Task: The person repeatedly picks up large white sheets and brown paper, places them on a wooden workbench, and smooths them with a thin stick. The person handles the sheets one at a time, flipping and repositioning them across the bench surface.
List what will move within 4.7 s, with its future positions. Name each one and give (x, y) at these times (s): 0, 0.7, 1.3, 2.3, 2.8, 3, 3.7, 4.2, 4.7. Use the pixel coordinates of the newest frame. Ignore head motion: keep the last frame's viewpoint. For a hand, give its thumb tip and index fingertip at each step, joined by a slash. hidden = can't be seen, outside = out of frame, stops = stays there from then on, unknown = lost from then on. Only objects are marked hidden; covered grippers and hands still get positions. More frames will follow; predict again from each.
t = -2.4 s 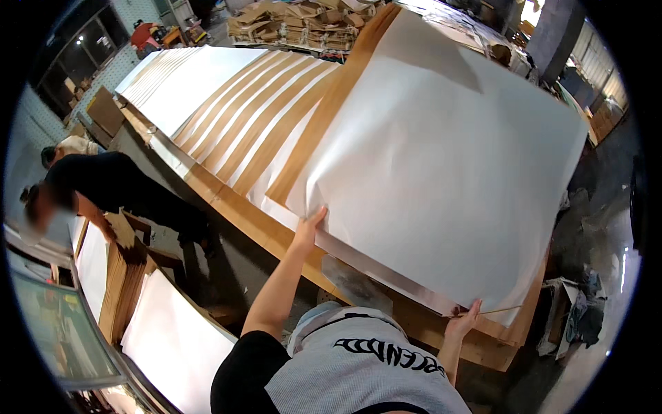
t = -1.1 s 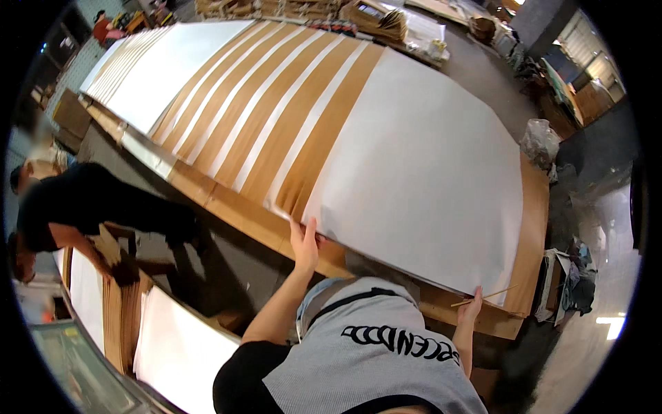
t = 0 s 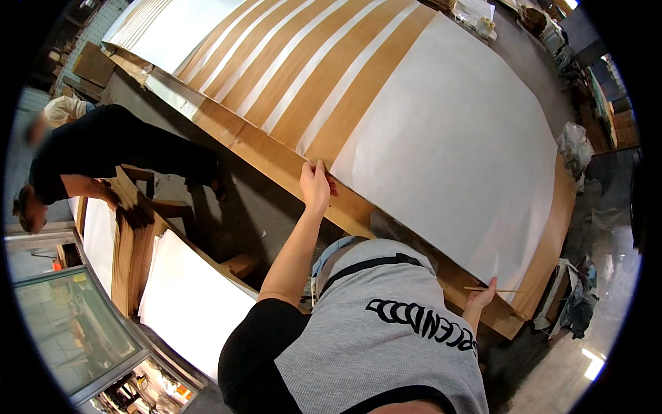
thin wooden stick: (496, 291) (491, 289) (486, 289) (493, 299) (503, 296) (507, 294) (467, 224) (456, 212) (452, 209)
large white sheet: (450, 150) (455, 147) (452, 162) (456, 167) (449, 160) (459, 150) stops
left hand: (320, 162)/(323, 171) (315, 165)/(320, 177) (381, 201)/(383, 194) (384, 215)/(386, 211) (393, 214)/(397, 198) (346, 197)/(344, 194) (358, 188)/(363, 168) unknown
right hand: (497, 278)/(493, 273) (492, 279)/(490, 274) (490, 278)/(487, 273) (488, 290)/(483, 288) (491, 293)/(485, 295) (507, 290)/(504, 290) (466, 241)/(460, 245) (457, 233)/(453, 240) (454, 217)/(447, 224)

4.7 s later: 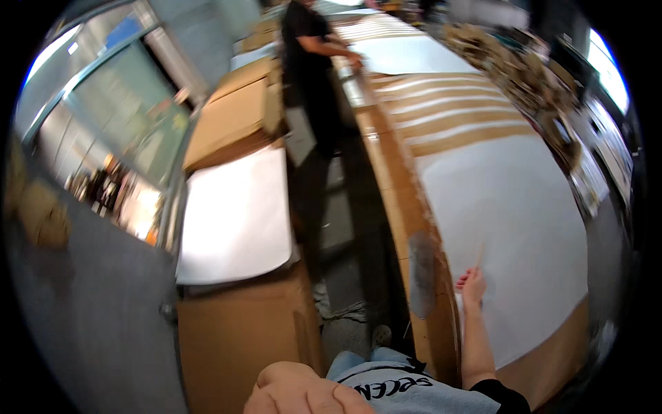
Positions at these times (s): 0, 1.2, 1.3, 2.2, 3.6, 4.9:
thin wooden stick: (479, 261) (287, 397) (293, 393) outside outside (286, 371)
bunch of brown paper sheets: (248, 336) (248, 336) (248, 336) (269, 351) (272, 340) (288, 351)
right hand: (476, 268)/(468, 273) (291, 400)/(297, 395) (294, 396)/(301, 391) outside outside (299, 372)/(294, 368)

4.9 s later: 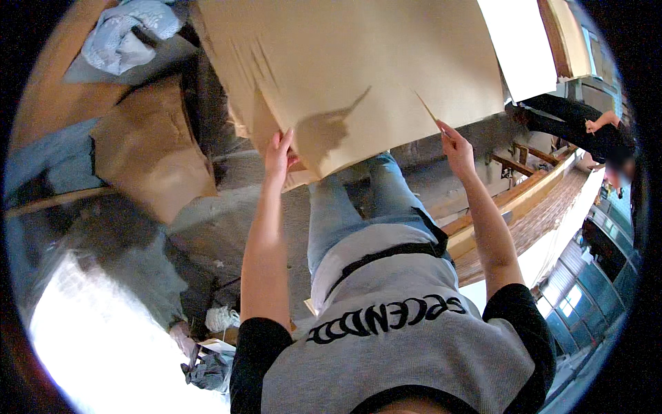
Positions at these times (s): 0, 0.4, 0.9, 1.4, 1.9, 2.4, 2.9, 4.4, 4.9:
thin wooden stick: (430, 113) (473, 114) (463, 100) (468, 112) (375, 132) (342, 112) (491, 104) hidden (294, 181)
bunch of brown paper sheets: (367, 67) (381, 74) (393, 79) (377, 78) (371, 81) (370, 51) (390, 48) (353, 44) outside
large white sheet: (519, 47) (519, 47) (519, 47) (519, 47) (519, 47) (519, 47) (519, 47) (498, 38) (367, 51)
left hand: (289, 134)/(291, 134) (355, 153)/(355, 150) (359, 158)/(364, 161) (371, 157)/(374, 159) (381, 150)/(385, 153) (375, 151)/(380, 154) (360, 160)/(364, 162) (368, 154)/(371, 159) (377, 154)/(380, 155)
right hand: (445, 138)/(441, 126) (479, 132)/(477, 120) (481, 115)/(473, 106) (487, 122)/(477, 113) (409, 129)/(392, 126) (377, 120)/(365, 114) (488, 108)/(489, 110) (463, 31)/(460, 31) (315, 175)/(310, 166)

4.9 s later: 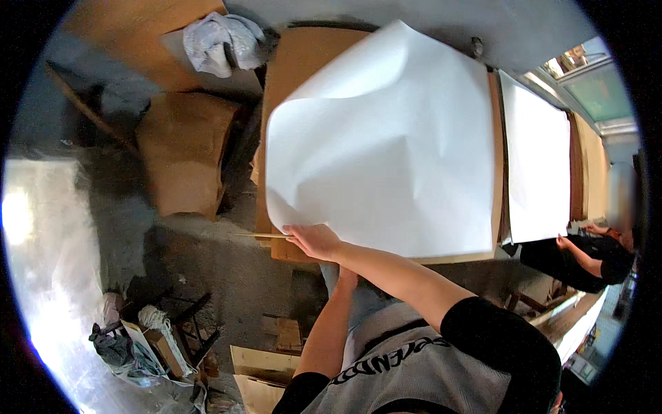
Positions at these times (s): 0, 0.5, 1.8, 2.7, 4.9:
thin wooden stick: (273, 236) (416, 228) (486, 255) (481, 259) (496, 270)
bunch of brown paper sheets: (295, 57) (461, 233) (277, 193) (278, 199) (435, 243)
large white sheet: (383, 155) (373, 150) (396, 182) (399, 196) (479, 190)
left hand: (358, 253)/(362, 255) (350, 252)/(354, 255) (311, 253)/(316, 257) (303, 246)/(310, 253) (419, 74)/(404, 68)
right hand: (292, 240)/(292, 231) (428, 219)/(421, 219) (482, 248)/(478, 251) (477, 253)/(473, 258) (481, 278)/(470, 276)

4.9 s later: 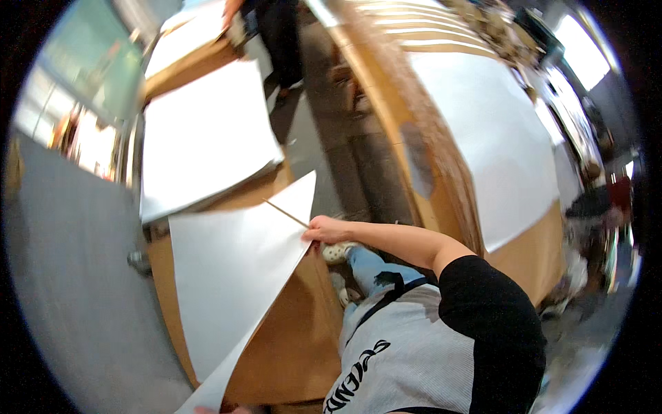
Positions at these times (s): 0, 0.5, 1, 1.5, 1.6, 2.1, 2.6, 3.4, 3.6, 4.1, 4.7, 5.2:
thin wooden stick: (292, 217) (559, 68) (592, 208) (584, 278) (582, 287) (481, 279) (474, 276) (488, 276) (483, 282) (479, 278) (474, 280) (478, 273)
bunch of brown paper sheets: (284, 336) (215, 104) outside outside (460, 16) (476, 81) (463, 79) (459, 79) (459, 81) (458, 81) (455, 81) (458, 71)
large white sheet: (233, 274) hidden (565, 104) (570, 132) (554, 141) (504, 160) (498, 155) (492, 153) (492, 156) (489, 154) (486, 155) (489, 160)
right hand: (305, 238)/(309, 247) (549, 62)/(536, 80) unknown

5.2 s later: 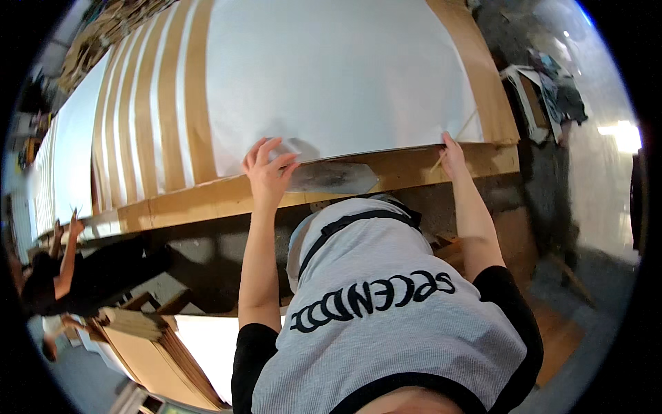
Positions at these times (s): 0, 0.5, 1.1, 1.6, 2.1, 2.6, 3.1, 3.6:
thin wooden stick: (455, 140) (458, 143) (453, 140) (442, 140) (376, 218) (451, 315) (484, 308) (481, 314)
large white sheet: (331, 72) (336, 75) (354, 67) (336, 59) (336, 59) (336, 59) hidden hidden
left hand: (295, 163)/(292, 157) (289, 166)/(288, 162) (282, 169)/(282, 165) (284, 176)/(284, 167) (413, 273)/(409, 272) (475, 264)/(472, 263) (494, 216)/(491, 216) (488, 199)/(485, 198)
right hand: (446, 133)/(441, 131) (450, 137)/(441, 141) (445, 145)/(441, 155) (448, 150)/(450, 150) (396, 213)/(388, 204) (452, 312)/(447, 308) (478, 310)/(480, 308) (479, 315)/(476, 313)

